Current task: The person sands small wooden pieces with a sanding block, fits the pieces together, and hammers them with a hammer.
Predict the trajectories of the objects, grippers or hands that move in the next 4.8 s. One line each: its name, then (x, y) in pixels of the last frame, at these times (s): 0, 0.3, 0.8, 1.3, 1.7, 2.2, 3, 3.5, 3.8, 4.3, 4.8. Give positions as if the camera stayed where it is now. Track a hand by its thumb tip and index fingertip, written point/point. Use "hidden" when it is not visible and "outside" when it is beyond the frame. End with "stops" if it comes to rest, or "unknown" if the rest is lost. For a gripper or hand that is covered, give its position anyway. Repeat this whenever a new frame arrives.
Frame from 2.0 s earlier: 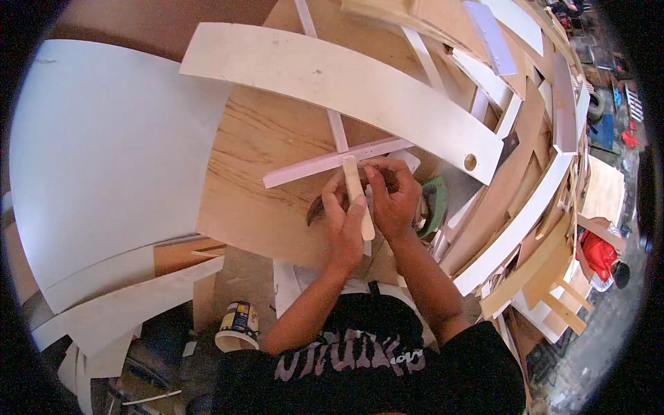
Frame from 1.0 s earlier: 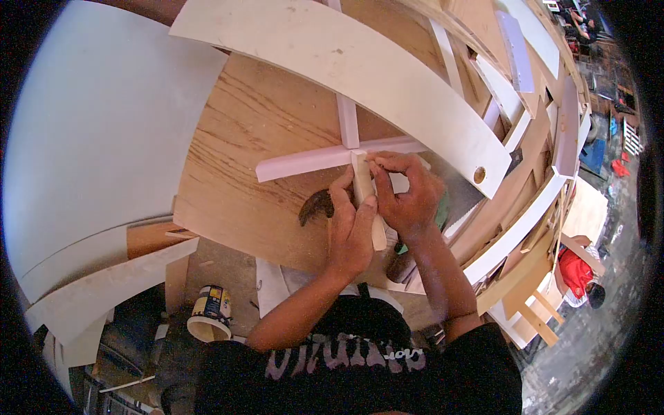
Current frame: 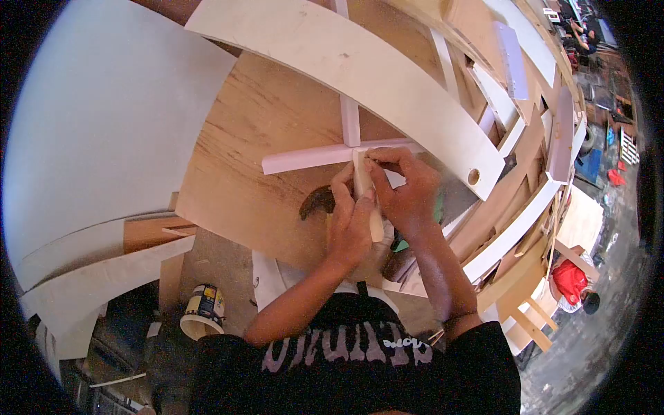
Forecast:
claw hammer with wooden handle: (322, 203) (322, 203) (322, 203) (322, 203) (322, 203) (322, 203) (370, 272) (425, 253) (431, 214) (435, 211) (415, 194)
left hand: (367, 192)/(355, 168) (369, 192)/(356, 169) (368, 193)/(356, 169) (357, 181)/(351, 167) (360, 176)/(363, 171) (369, 184)/(368, 186) (361, 173)/(365, 174) (360, 168)/(366, 163) (365, 168)/(373, 161) (358, 172)/(366, 184) (361, 172)/(369, 182)
right hand: (373, 164)/(378, 158) (375, 166)/(378, 158) (375, 163)/(379, 160) (404, 211)/(421, 182) (394, 264)/(403, 251) (386, 268)/(393, 260) (357, 281)/(366, 277) (409, 259)/(416, 248) (411, 223)/(420, 213) (413, 222)/(424, 211) (402, 210)/(414, 194)

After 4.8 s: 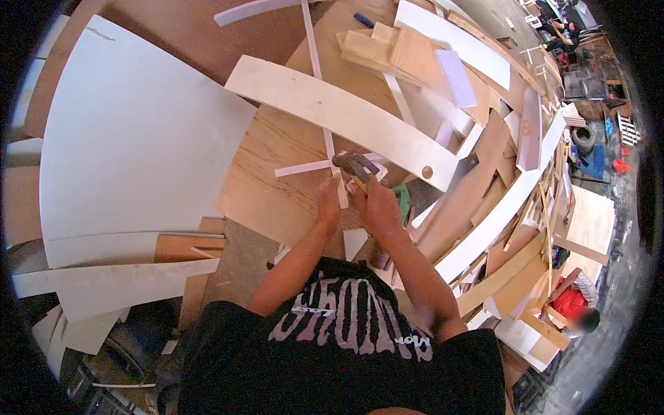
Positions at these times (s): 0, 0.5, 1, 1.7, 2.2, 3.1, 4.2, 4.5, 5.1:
claw hammer with wooden handle: (359, 174) (355, 176) (357, 177) (350, 177) (352, 175) (376, 242) (332, 228) stops
left hand: (336, 174)/(344, 182) (337, 176)/(346, 183) (337, 174)/(347, 177) (335, 179)/(344, 178) (336, 180)/(346, 179) (325, 195)/(337, 201) (382, 262)/(376, 246) (396, 258)/(392, 244) (434, 292)/(434, 283)
right hand: (356, 188)/(368, 181) (354, 186)/(365, 181) (351, 189)/(363, 182) (350, 188)/(364, 185) (349, 188)/(362, 183) (366, 252)/(378, 242) (404, 265)/(405, 256) (414, 271)/(415, 262) (437, 306)/(438, 299)

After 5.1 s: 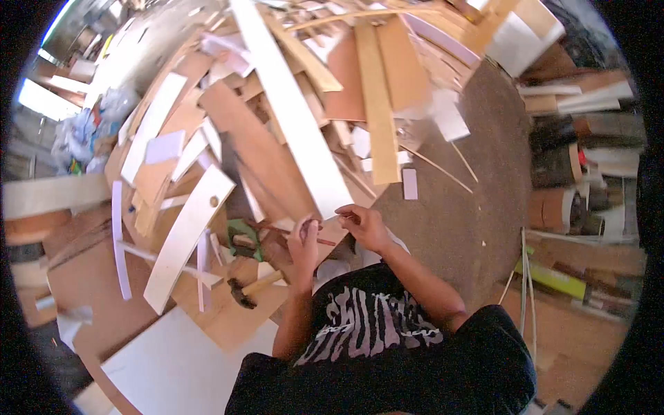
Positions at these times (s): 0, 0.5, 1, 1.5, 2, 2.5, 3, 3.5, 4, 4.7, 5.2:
claw hammer with wooden handle: (255, 287) (255, 287) (255, 287) (255, 287) (255, 287) (255, 287) (255, 287) (255, 287) (243, 288) (250, 257) (220, 253)
left hand: (315, 224)/(313, 218) (404, 172)/(400, 171) (430, 150)/(425, 143) (422, 156)/(418, 150) (417, 153)/(414, 146) (431, 172)/(427, 170) (392, 236)/(384, 226) (290, 343)/(288, 338) (235, 321)/(234, 319) (192, 288)/(189, 287) (200, 281)/(194, 280)
right hand: (342, 219)/(340, 213) (431, 144)/(430, 142) (410, 142)/(410, 138) (410, 145)/(407, 140) (397, 138)/(395, 135) (423, 139)/(423, 139) (399, 222)/(398, 217) (296, 336)/(294, 330) (260, 286)/(249, 283) (255, 272)/(259, 260) (219, 259)/(221, 248)

